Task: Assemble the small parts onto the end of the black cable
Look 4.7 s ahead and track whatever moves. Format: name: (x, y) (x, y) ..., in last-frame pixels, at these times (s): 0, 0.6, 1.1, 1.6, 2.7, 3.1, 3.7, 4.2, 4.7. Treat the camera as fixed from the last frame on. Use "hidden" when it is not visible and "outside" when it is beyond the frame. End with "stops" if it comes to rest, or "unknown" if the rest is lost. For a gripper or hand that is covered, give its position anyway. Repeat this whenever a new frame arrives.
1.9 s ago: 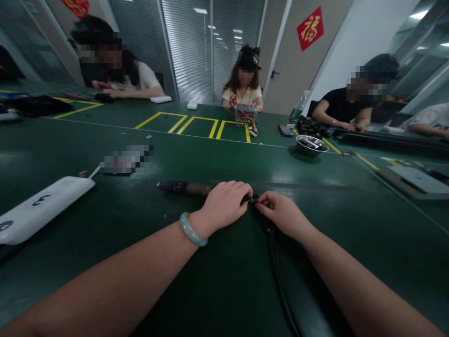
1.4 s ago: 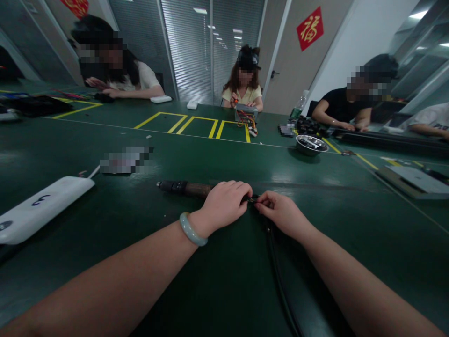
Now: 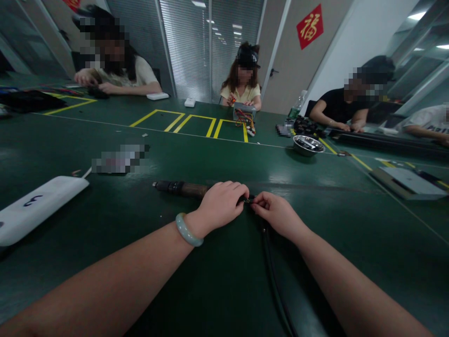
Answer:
small metal fastener: (249, 201) (249, 201) (249, 203) (250, 203) (270, 209) (270, 208) (265, 209) (261, 207) (259, 207)

